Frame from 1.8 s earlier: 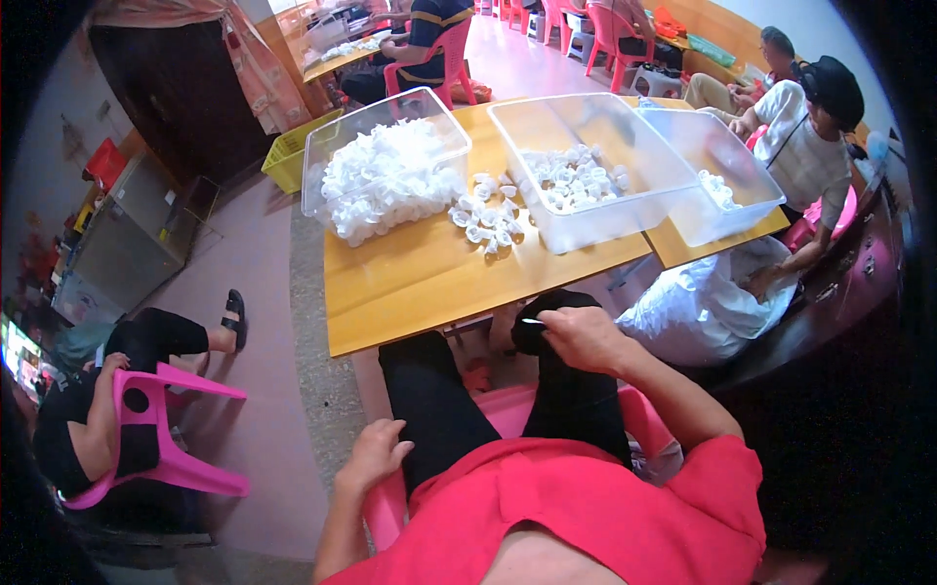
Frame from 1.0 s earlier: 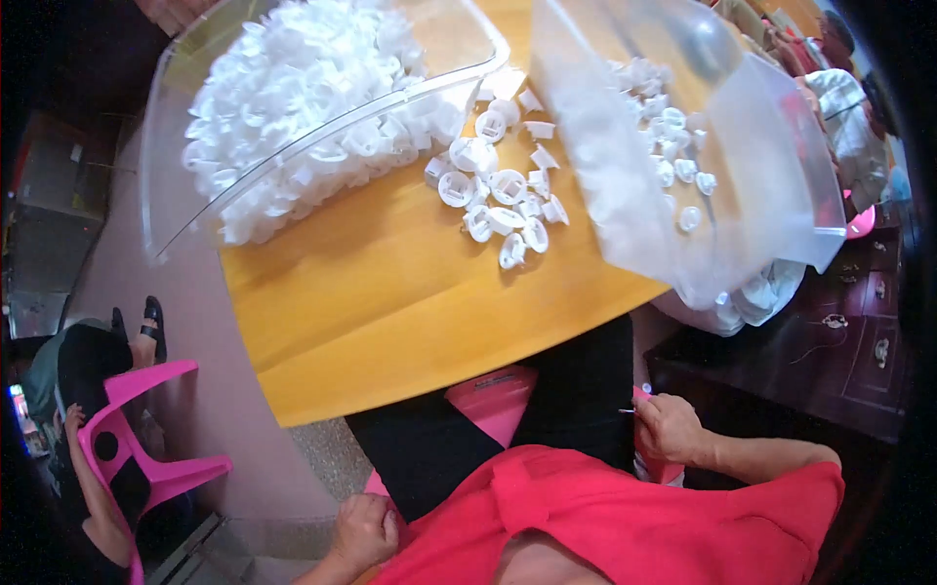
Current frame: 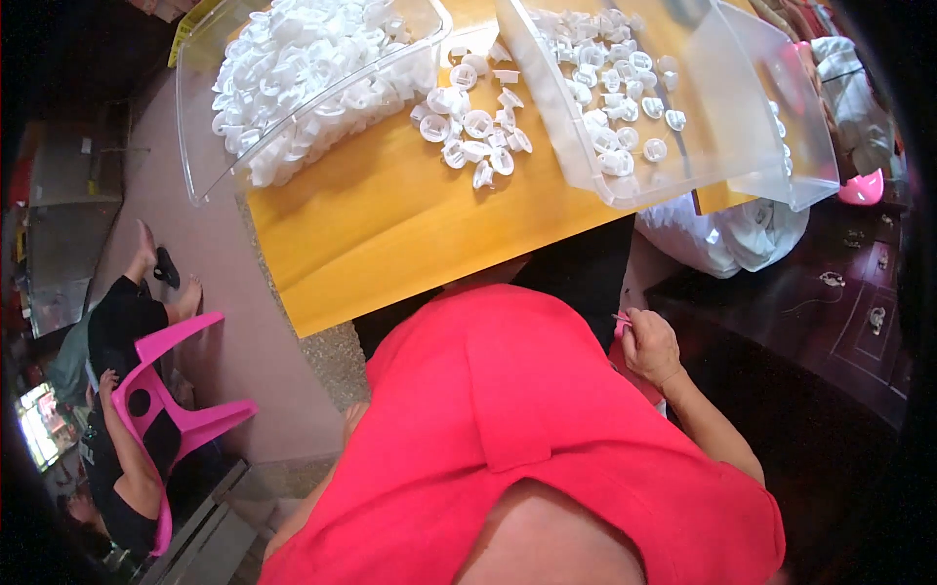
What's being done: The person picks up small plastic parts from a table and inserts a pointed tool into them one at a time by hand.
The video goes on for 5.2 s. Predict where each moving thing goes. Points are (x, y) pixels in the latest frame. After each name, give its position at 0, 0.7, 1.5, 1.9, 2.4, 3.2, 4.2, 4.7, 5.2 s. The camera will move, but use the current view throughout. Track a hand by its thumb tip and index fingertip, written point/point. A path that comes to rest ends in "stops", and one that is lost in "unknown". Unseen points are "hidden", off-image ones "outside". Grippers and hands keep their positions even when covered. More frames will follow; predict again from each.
thin pointed metal tool: (624, 320) (526, 249) (451, 200) (418, 182) (420, 188) (440, 204) (439, 218) (438, 208) (441, 209)
small round white plastic part: hidden hidden (395, 181) (402, 214) (419, 216) (413, 195) (417, 213) (420, 204) (423, 207)
left hand: (385, 422)/(381, 416) (394, 170)/(385, 153) (383, 190)/(382, 182) (391, 223)/(390, 219) (397, 209)/(409, 204) (412, 211)/(410, 172) (417, 232)/(417, 193) (406, 209)/(415, 184) (414, 212)/(420, 189)
right hand: (629, 333)/(632, 318) (549, 269)/(530, 247) (477, 216)/(461, 202) (434, 202)/(423, 198) (431, 209)/(422, 205) (469, 223)/(436, 193) (459, 234)/(438, 218) (472, 228)/(439, 197) (482, 233)/(445, 197)

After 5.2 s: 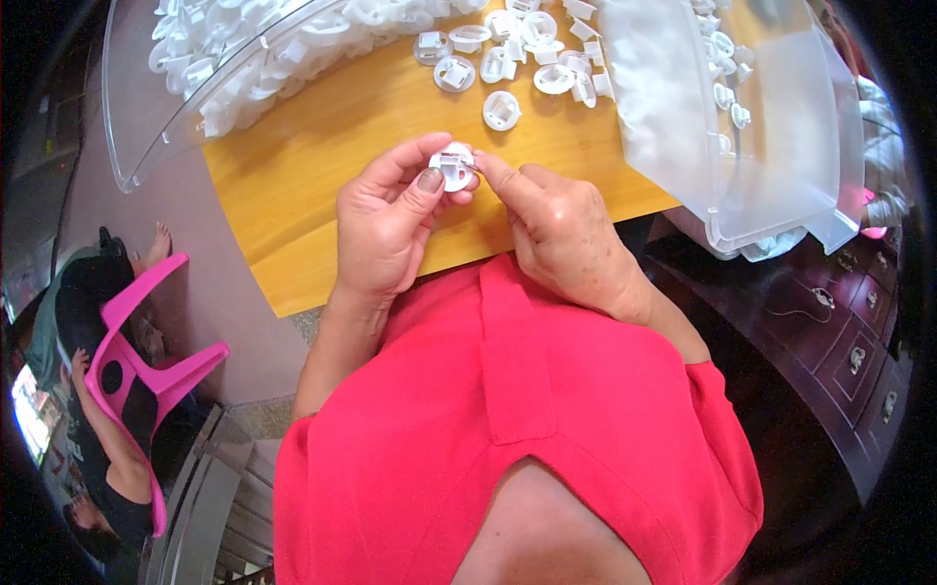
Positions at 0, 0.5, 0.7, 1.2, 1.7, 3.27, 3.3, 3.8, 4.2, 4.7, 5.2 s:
thin pointed metal tool: (474, 170) (478, 185) (479, 191) (472, 181) (471, 165) (460, 155) (460, 155) (469, 166) (474, 175) (479, 165) (469, 166)
small round white plastic part: (452, 167) (464, 189) (468, 196) (453, 183) (444, 160) (443, 143) (443, 143) (457, 153) (463, 157) (447, 151) (453, 156)
left hand: (440, 174)/(448, 139) (456, 193)/(466, 165) (456, 200)/(467, 174) (434, 189)/(451, 155) (434, 166)/(442, 135) (435, 152)/(437, 120) (434, 153)/(437, 121) (448, 159)/(451, 132) (463, 154)/(464, 140) (422, 141)/(444, 127) (437, 142)/(454, 132)
right hand: (524, 206)/(483, 156) (528, 227)/(500, 180) (535, 230)/(503, 189) (525, 220)/(500, 175) (508, 195)/(482, 173) (482, 191)/(473, 171) (482, 192)/(473, 170) (504, 194)/(503, 173) (511, 194)/(504, 161) (518, 205)/(513, 179) (518, 203)/(493, 158)

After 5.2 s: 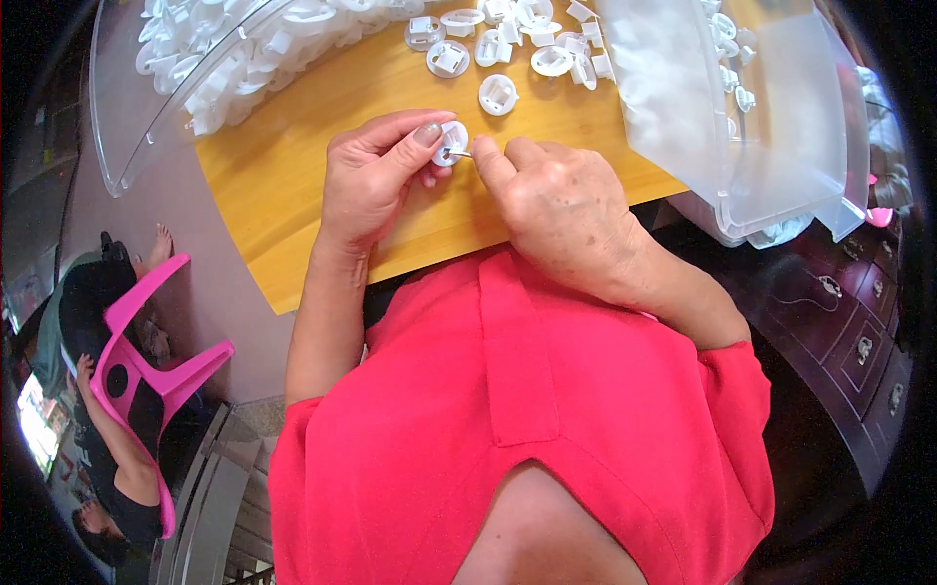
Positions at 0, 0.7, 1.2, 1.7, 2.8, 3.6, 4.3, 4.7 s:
thin pointed metal tool: (466, 154) (468, 170) (477, 156) (463, 164) (519, 82) (490, 141) (469, 162) (476, 158)
small round white plastic part: (449, 143) (459, 161) (444, 145) (439, 152) hidden hidden hidden hidden
small round white plastic part: (498, 95) (498, 95) (498, 95) (498, 95) (498, 95) (456, 134) (452, 152) (452, 150)
left hand: (432, 129)/(450, 119) (456, 143)/(439, 127) (426, 127)/(439, 121) (422, 125)/(440, 131) unknown
right hand: (518, 190)/(491, 144) (514, 192)/(516, 171) (518, 190)/(513, 170) (503, 195)/(510, 180) (524, 123)/(539, 112) (489, 162)/(480, 181) (515, 191)/(477, 155) (504, 187)/(483, 164)

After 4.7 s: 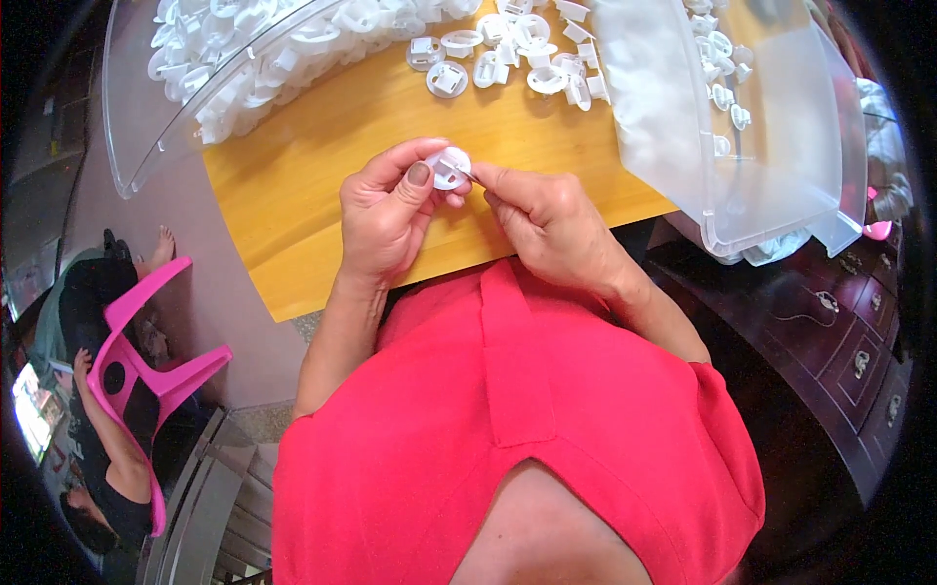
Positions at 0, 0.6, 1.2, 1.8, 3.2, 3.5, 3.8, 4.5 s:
right hand: (498, 205)/(478, 183) (521, 204)/(492, 163) (521, 205)/(495, 160) (519, 207)/(493, 159) (501, 204)/(510, 190) (491, 199)/(497, 184) (504, 201)/(504, 178) (514, 210)/(507, 191)

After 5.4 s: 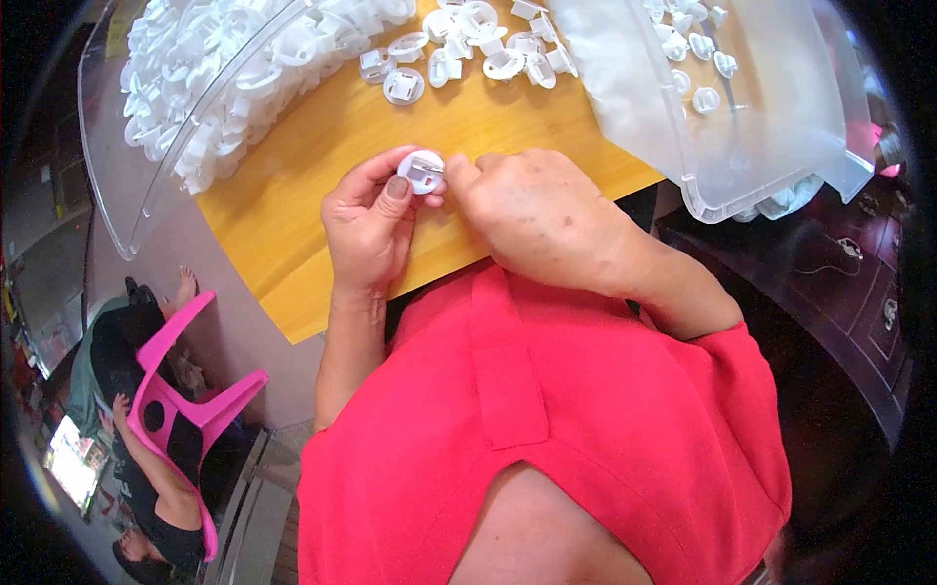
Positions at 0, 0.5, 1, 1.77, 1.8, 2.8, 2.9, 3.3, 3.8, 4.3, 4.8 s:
thin pointed metal tool: (438, 170) (443, 175) (446, 169) (441, 166) (441, 167) (462, 176) (458, 172) (454, 177) (450, 183) (460, 191) (473, 166)
small round white plastic part: (420, 171) (417, 160) (419, 157) (418, 155) (418, 155) (453, 160) (447, 161) (433, 172) (443, 176) (456, 184) (435, 180)
left hand: (403, 182)/(411, 148) (399, 180)/(401, 143) (415, 177)/(407, 142) (415, 174)/(404, 139) (415, 174)/(404, 138) (448, 171)/(446, 154) (441, 173)/(441, 152) (406, 168)/(425, 147) (422, 170)/(436, 152) (447, 177)/(453, 171) (403, 172)/(429, 159)
right hand: (485, 206)/(477, 188) (472, 208)/(463, 194) (467, 192)/(443, 182) (464, 201)/(452, 191) (464, 201)/(453, 190) (498, 206)/(491, 179) (504, 197)/(497, 168) (512, 202)/(479, 155) (502, 203)/(489, 169) (503, 213)/(510, 201) (536, 198)/(502, 157)

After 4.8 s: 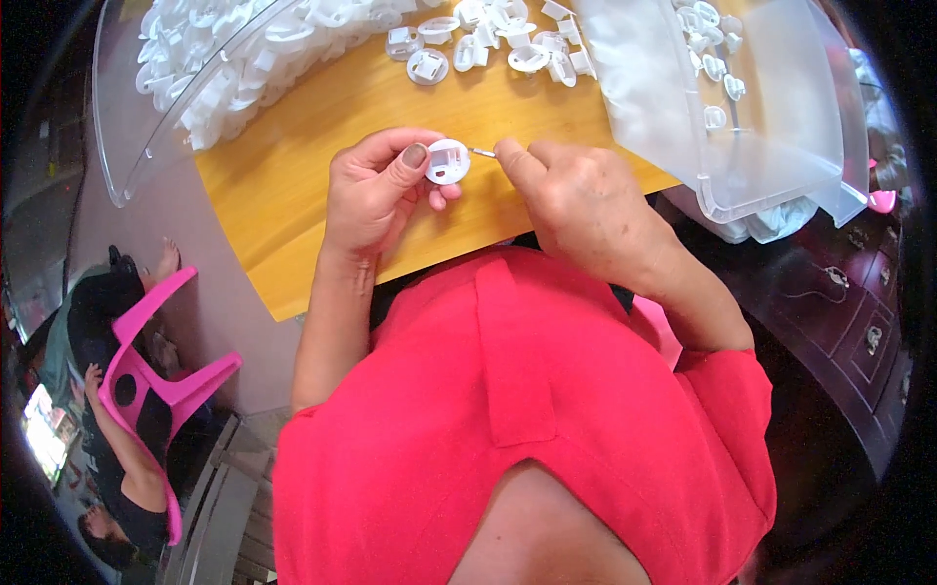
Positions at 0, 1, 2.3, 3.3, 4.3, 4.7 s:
thin pointed metal tool: (486, 152) (471, 185) (474, 186) (470, 167) (472, 170) (475, 153)
small round white plastic part: (447, 161) (463, 174) (464, 181) (463, 159) (462, 165) (457, 156)
left hand: (417, 150)/(442, 141) (445, 173)/(455, 156) (452, 172)/(461, 165) (451, 176)/(456, 145) (450, 179)/(456, 150) (445, 172)/(448, 138)
right hand: (545, 189)/(516, 146) (515, 218)/(508, 200) (507, 199)/(499, 197) (516, 202)/(516, 191) (504, 186)/(505, 188) (515, 177)/(517, 176)

